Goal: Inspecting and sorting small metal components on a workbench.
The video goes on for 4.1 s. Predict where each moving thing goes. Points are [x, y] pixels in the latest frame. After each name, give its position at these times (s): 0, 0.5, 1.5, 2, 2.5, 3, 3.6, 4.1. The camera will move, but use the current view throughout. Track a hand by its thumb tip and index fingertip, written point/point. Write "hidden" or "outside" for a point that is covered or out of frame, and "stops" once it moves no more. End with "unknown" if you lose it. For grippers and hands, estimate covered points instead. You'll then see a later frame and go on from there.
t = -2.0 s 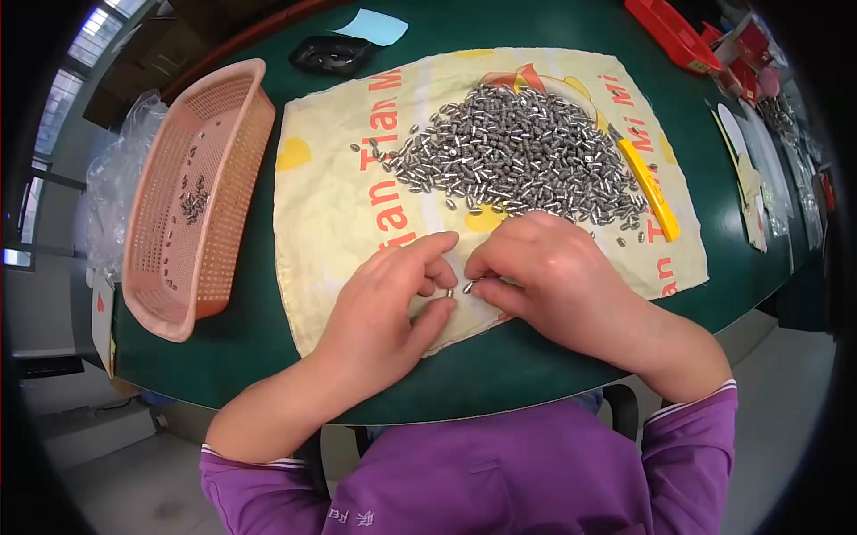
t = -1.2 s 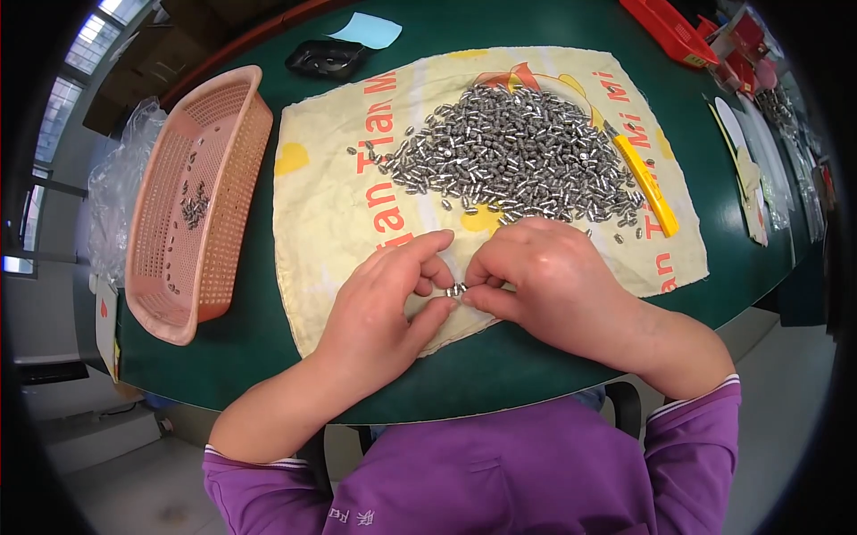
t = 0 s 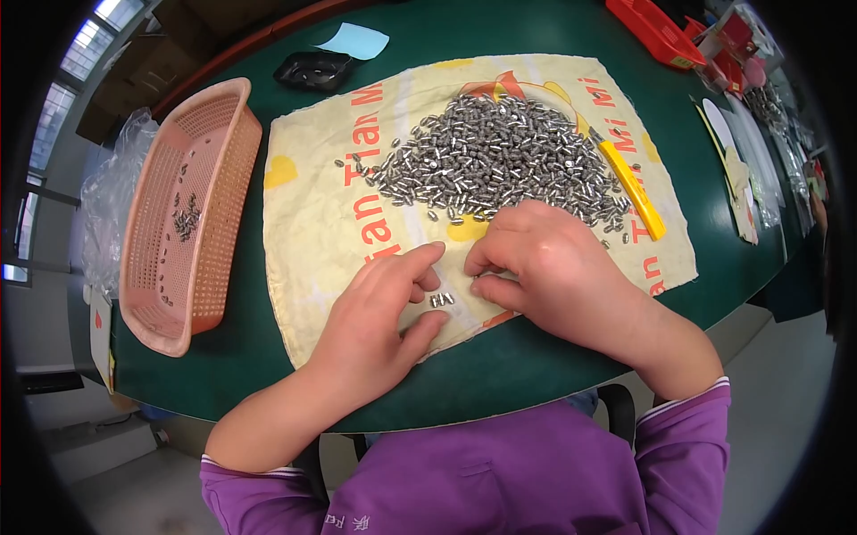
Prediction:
left hand: [437, 319]/[443, 254] [433, 316]/[439, 243] [416, 317]/[417, 278] [415, 326]/[406, 313] [411, 329]/[403, 313] [409, 329]/[399, 315] [415, 328]/[410, 311] [419, 328]/[416, 309]
right hand: [486, 285]/[490, 272] [469, 309]/[471, 292] [480, 306]/[486, 293] [474, 311]/[480, 298] [471, 314]/[477, 300] [465, 316]/[470, 302] [475, 306]/[480, 296] [479, 303]/[482, 291]

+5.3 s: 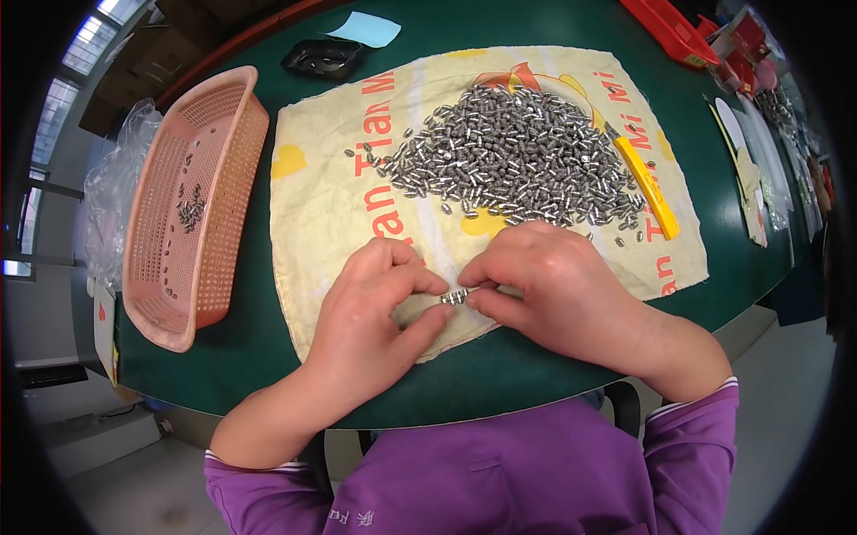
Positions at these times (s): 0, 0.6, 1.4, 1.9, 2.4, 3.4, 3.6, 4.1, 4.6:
right hand: [483, 299]/[481, 284] [475, 310]/[481, 297] [482, 303]/[483, 283] [490, 300]/[490, 282] [495, 291]/[498, 280] [504, 290]/[502, 277] [505, 289]/[502, 274] [501, 296]/[500, 276] [499, 297]/[491, 275]

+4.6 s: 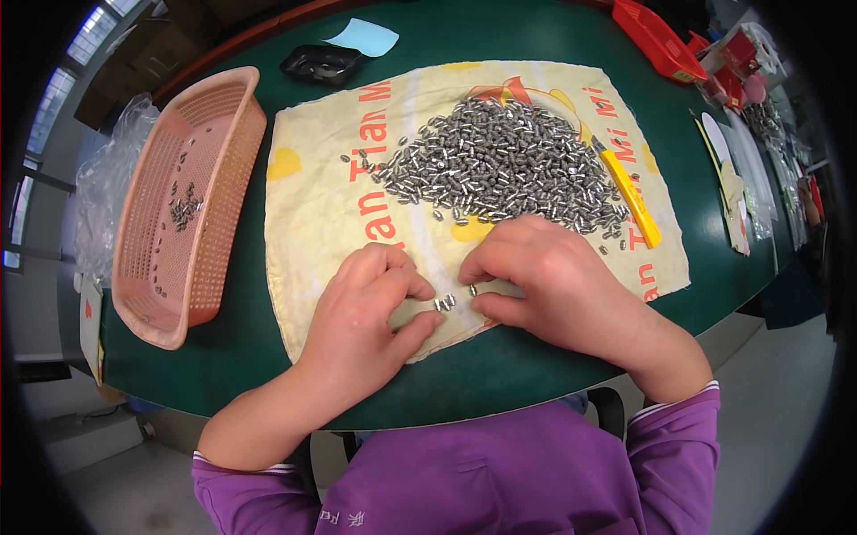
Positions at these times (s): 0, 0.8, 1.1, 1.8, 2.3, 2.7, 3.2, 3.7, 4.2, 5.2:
left hand: [424, 320]/[421, 293] [426, 320]/[422, 306] [428, 321]/[424, 307] [426, 321]/[425, 296] [437, 314]/[430, 299] [436, 318]/[432, 307] [436, 321]/[443, 265] [436, 324]/[451, 261] [435, 332]/[443, 281] [455, 314]/[463, 301]
right hand: [487, 301]/[479, 281] [486, 323]/[469, 311] [488, 320]/[476, 308] [488, 295]/[479, 283] [466, 308]/[469, 296] [467, 319]/[470, 299] [469, 319]/[467, 304] [474, 321]/[468, 302] [492, 310]/[478, 284] [491, 282]/[479, 270]

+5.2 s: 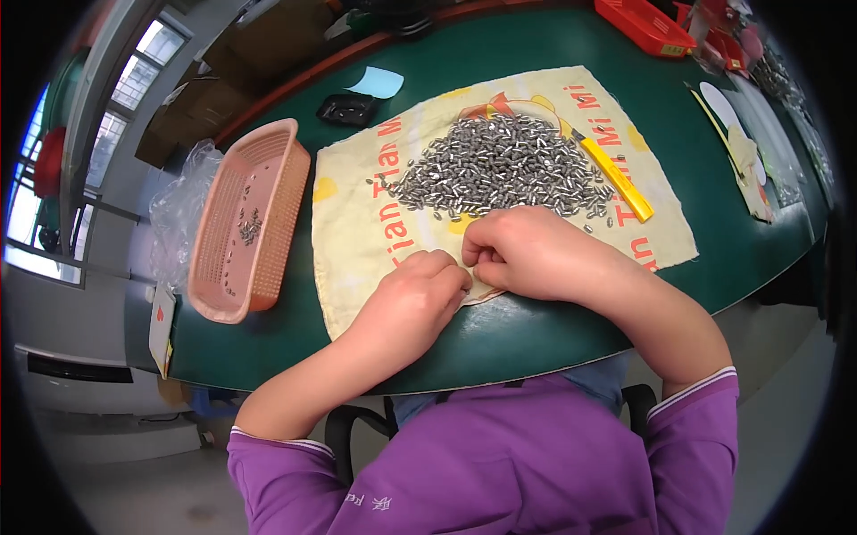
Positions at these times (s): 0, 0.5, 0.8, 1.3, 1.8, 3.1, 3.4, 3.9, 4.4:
small bunch of silver metal pellets: hidden hidden hidden [445, 251] [446, 272] [442, 288] stops
left hand: [458, 297]/[463, 285] [226, 233]/[223, 223] [283, 224]/[279, 200] [441, 264]/[440, 210] [438, 294]/[434, 269] [421, 298]/[424, 280] [424, 302]/[429, 289] [439, 310]/[431, 285] [425, 310]/[411, 289]
right hand: [486, 267]/[478, 259] [482, 241]/[479, 235] [482, 206]/[477, 192] [465, 254]/[450, 235] [469, 284]/[464, 271] [473, 283]/[455, 278] [466, 282]/[451, 278] [470, 295]/[455, 278] [479, 284]/[473, 275]

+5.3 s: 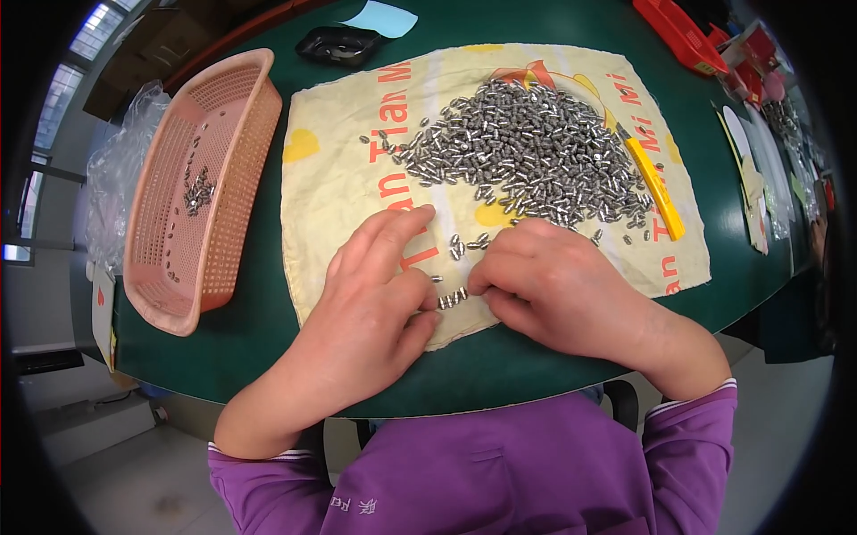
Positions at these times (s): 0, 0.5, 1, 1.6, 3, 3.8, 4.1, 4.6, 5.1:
left hand: [421, 318]/[419, 305] [426, 321]/[431, 303] [432, 314]/[436, 289] [447, 317]/[450, 300] [445, 314]/[448, 296] [349, 205]/[348, 184] [339, 189]/[330, 162] [326, 203]/[323, 177] [373, 190]/[379, 168]
right hand: [497, 296]/[491, 290] [503, 285]/[500, 276] [502, 285]/[495, 273] [485, 308]/[488, 295] [489, 316]/[485, 293] [430, 284]/[433, 276] [431, 230]/[435, 219] [451, 221]/[449, 210] [568, 124]/[561, 108]

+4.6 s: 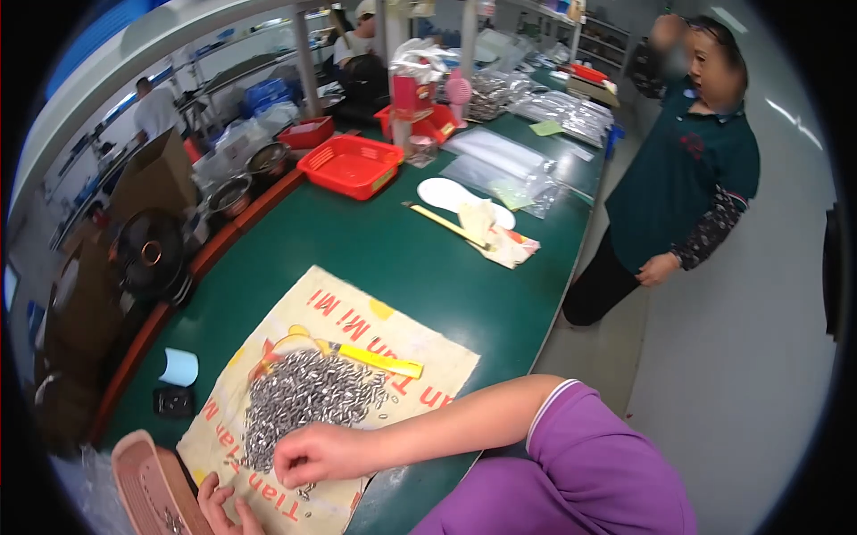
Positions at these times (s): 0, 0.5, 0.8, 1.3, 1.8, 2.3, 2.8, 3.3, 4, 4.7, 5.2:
blue and orange tape dispenser: hidden hidden hidden hidden hidden hidden hidden hidden outside [581, 83] [581, 83]
left hand: [243, 498]/[231, 486] [255, 484]/[246, 476] [242, 478]/[254, 466] [326, 446]/[370, 473] [396, 231]/[392, 237] [392, 253]/[389, 256] [401, 259]/[396, 261] [400, 258]/[397, 260] [392, 256]/[389, 259] [380, 258]/[378, 262] [375, 250]/[371, 254]
right hand: [292, 483]/[289, 478] [296, 399]/[287, 391] [361, 515]/[354, 509] [385, 520]/[367, 515] [527, 113]/[517, 95] outside outside outside outside [576, 209]/[569, 194] [612, 477]/[609, 467]

